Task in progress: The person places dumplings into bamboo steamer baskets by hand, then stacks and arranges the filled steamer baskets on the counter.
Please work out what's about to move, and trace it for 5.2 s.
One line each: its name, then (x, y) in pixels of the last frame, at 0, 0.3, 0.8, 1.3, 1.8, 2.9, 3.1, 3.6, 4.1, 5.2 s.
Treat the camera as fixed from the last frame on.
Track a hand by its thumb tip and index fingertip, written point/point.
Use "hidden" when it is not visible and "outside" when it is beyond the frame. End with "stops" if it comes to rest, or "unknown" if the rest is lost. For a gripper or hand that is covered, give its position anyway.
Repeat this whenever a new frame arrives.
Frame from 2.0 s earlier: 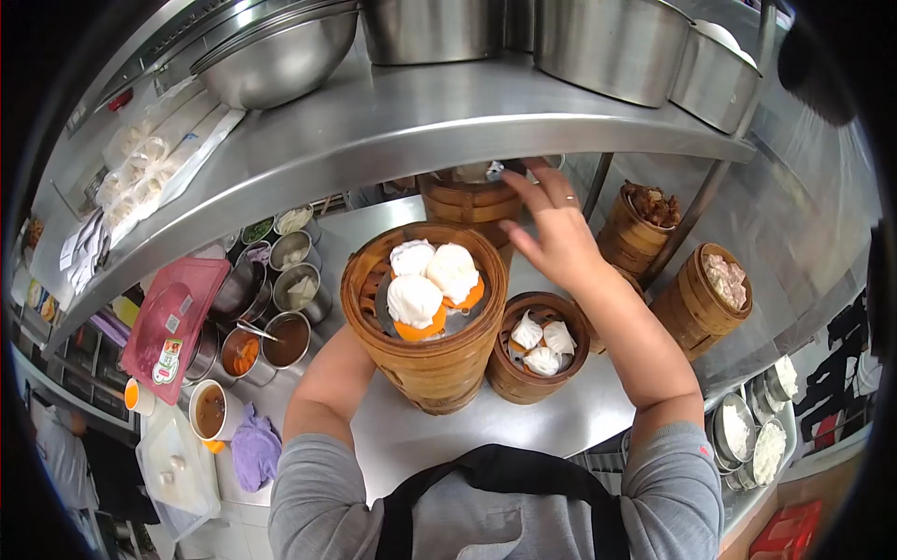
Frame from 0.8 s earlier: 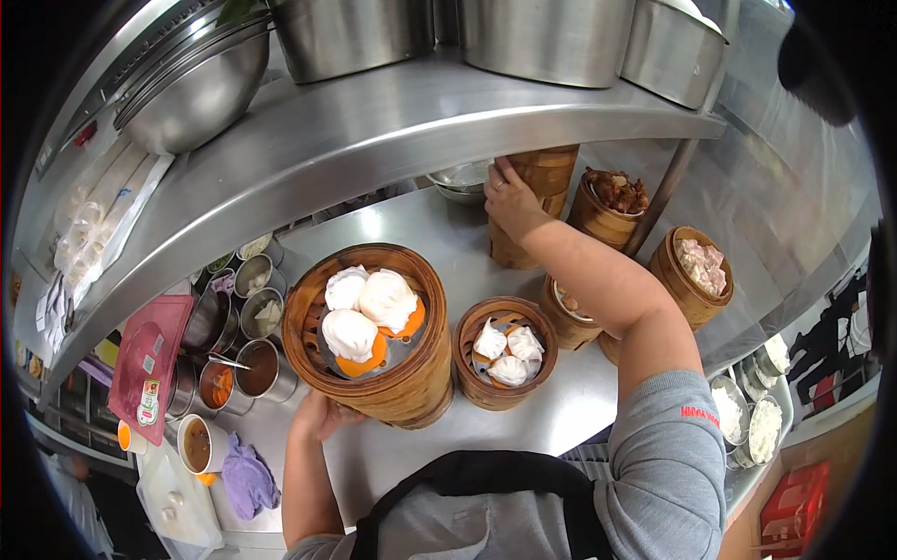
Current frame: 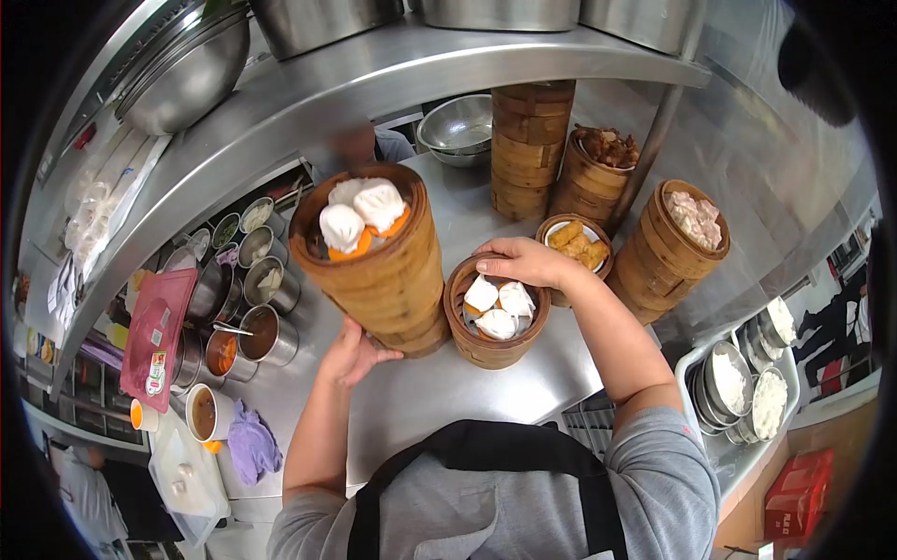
tall bamboo steamer stack with dumplings: (376, 263) (424, 224) (502, 171) (497, 172) (494, 174) (507, 181) (507, 181) (504, 178) (527, 182) (537, 186)
short bamboo steamer stack with fried rolls: (575, 249) (575, 249) (575, 249) (575, 249) (578, 262) (587, 310) stops
left hand: (348, 310)/(378, 293) (389, 259)/(411, 248) (471, 200)/(468, 201) unknown
right hand: (479, 257)/(476, 258) (513, 255)/(514, 259) (546, 267)/(543, 272) (587, 292)/(592, 278) (581, 299)/(593, 275) (587, 363)/(603, 336) (603, 273)/(615, 237) (519, 219)/(553, 180) (575, 229)/(587, 204) (622, 336)/(648, 302)

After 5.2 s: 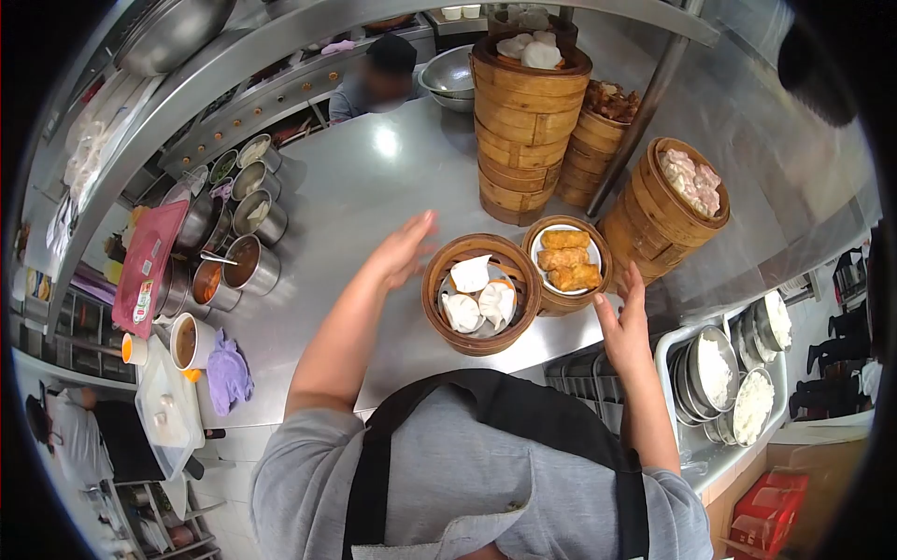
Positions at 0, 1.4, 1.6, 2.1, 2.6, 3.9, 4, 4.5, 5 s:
tall bamboo steamer stack with dumplings: (526, 129) (434, 133) (433, 132) (433, 132) (433, 132) (430, 128) stops
bamboo steamer stack with chicken feet: (596, 143) (596, 143) (567, 132) (567, 139) (567, 137) (558, 130) (558, 130) (567, 136) (548, 147)
left hand: (428, 211)/(431, 212) (373, 123)/(398, 132) (365, 136)/(381, 144) (343, 235)/(362, 233) (372, 207)/(387, 207) (452, 189)/(390, 151) stops
right hand: (599, 294)/(632, 263) (511, 134)/(511, 137) (580, 44)/(583, 39) (592, 71)/(598, 70) (589, 78)/(594, 76) (553, 76)/(562, 73) (546, 76)/(552, 74) (589, 66)/(597, 71) unknown

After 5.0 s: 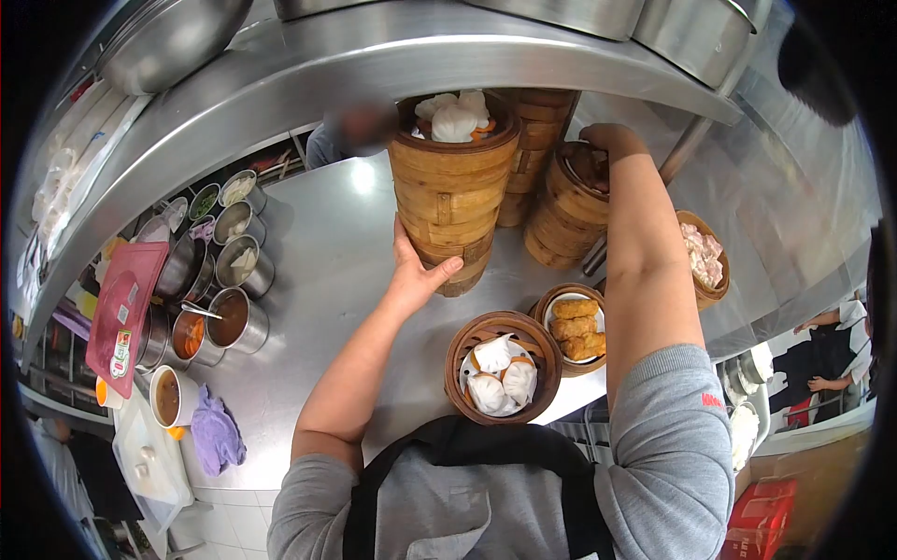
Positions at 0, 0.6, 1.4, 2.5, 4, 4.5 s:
tall bamboo steamer stack with dumplings: (450, 193) (449, 201) (442, 189) (442, 189) (469, 173) (549, 194)
bamboo steamer stack with chicken feet: (567, 217) (546, 235) (544, 239) (512, 256) (418, 289) (418, 289)
left hand: (462, 258)/(400, 209) (436, 232)/(394, 218) (397, 230)/(390, 233) (455, 267)/(470, 245) (406, 201)/(428, 200) (433, 198)/(460, 208)

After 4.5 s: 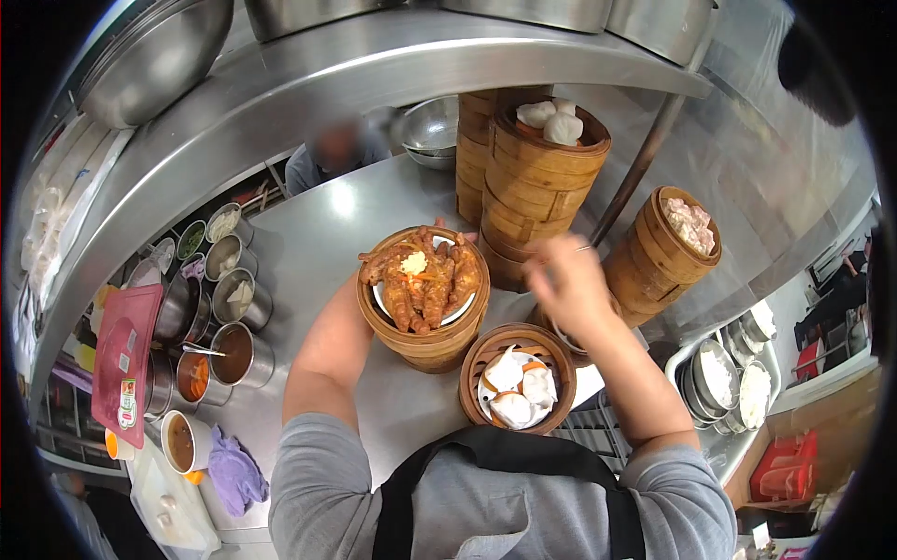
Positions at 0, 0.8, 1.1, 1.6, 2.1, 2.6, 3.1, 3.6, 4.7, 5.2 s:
tall bamboo steamer stack with dumplings: (537, 189) (559, 180) (571, 180) (572, 166) (587, 155) (588, 155) (584, 167) stops
tall darker bamboo steamer stack: (475, 154) (475, 154) (475, 154) (475, 154) (475, 154) (475, 154) (509, 144) stops
left hand: (424, 208)/(450, 215) (305, 306)/(335, 292) (328, 349)/(344, 334) (338, 388)/(338, 376) (348, 389)/(347, 380) (347, 391)/(346, 381) (351, 389)/(350, 384) (352, 389)/(350, 383) (356, 389)/(354, 381) (474, 431)/(456, 394)
right hand: (536, 266)/(534, 244) (537, 270)/(511, 231) (560, 265)/(538, 230) (521, 247)/(513, 206) (542, 236)/(532, 194) (521, 235)/(530, 202) (465, 176)/(459, 155) (476, 179)/(466, 163) (578, 237)/(569, 227) (599, 368)/(622, 324)

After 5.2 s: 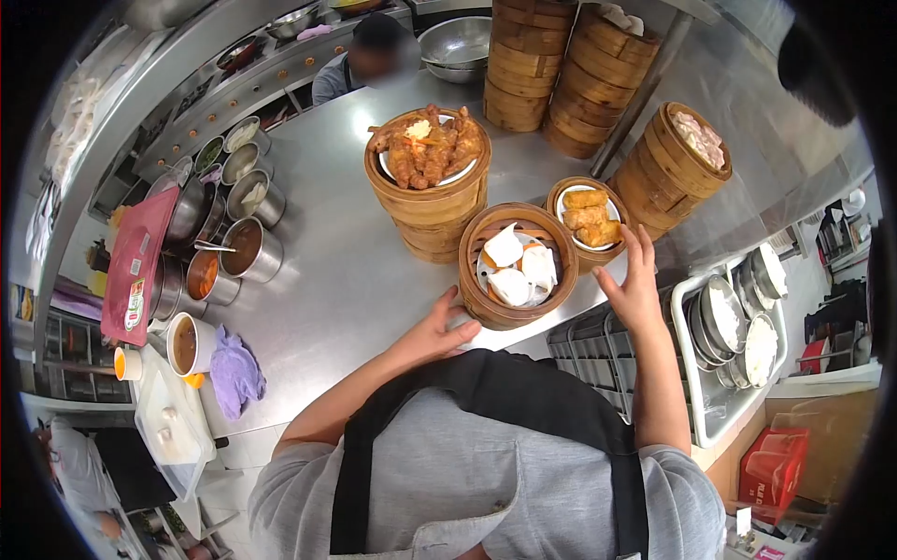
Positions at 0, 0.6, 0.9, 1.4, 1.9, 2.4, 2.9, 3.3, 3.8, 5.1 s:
bamboo dumpling basket with paper slip: (517, 262) (517, 262) (517, 262) (517, 262) (523, 252) (549, 217) (593, 11) (610, 21) (606, 14) (622, 12)
bamboo dumpling basket: (498, 316) (498, 316) (498, 316) (498, 316) (498, 316) (498, 316) (498, 316) (498, 316) (498, 316) (523, 265)
left hand: (471, 316)/(457, 282) (480, 295)/(462, 278) (473, 297)/(455, 293) (484, 292)/(483, 275) (443, 315)/(426, 287) (429, 325)/(421, 302) (425, 322)/(420, 300) (422, 320)/(422, 301) (420, 318)/(423, 305) (430, 318)/(428, 302)
right hand: (603, 268)/(628, 222) (595, 270)/(631, 230) (582, 277)/(610, 241) (592, 276)/(620, 254) (550, 307)/(565, 262) (583, 279)/(606, 231) (597, 33)/(632, 12) (603, 1)/outside (607, 4)/outside (551, 311)/(563, 278)

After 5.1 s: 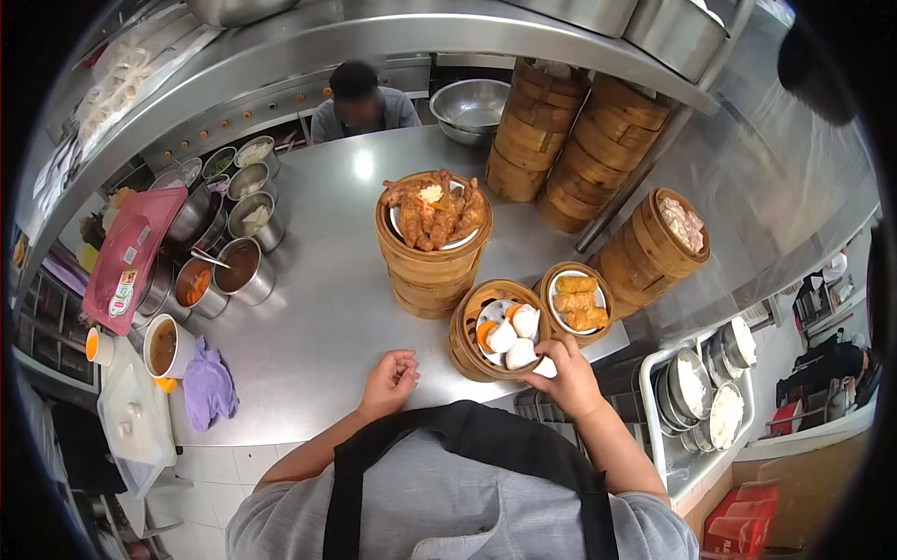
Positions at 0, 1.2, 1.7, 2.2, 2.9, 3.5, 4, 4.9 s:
bamboo steamer stack with chicken feet: (433, 242) (433, 242) (433, 242) (433, 242) (433, 242) (417, 253) (433, 269) (537, 201)
bamboo dumpling basket: (503, 329) (546, 68) (545, 69) (553, 69) (553, 69) (553, 69) (553, 69) hidden
bamboo dumpling basket: (467, 364) (467, 364) (467, 364) (467, 364) (491, 340) (510, 227) (434, 194) (546, 136)
left hand: (410, 369)/(410, 352) (405, 362)/(405, 350) (405, 362)/(406, 352) (408, 363)/(407, 349) (400, 315)/(376, 288) (372, 242)/(397, 250) (373, 244)/(408, 250) (503, 174)/(509, 192)
right hand: (526, 374)/(541, 345) (550, 58)/(570, 27) (556, 52)/(575, 28) (522, 378)/(523, 345) (506, 382)/(522, 357) (543, 305)/(578, 255) (462, 241)/(485, 195) (621, 325)/(634, 305)

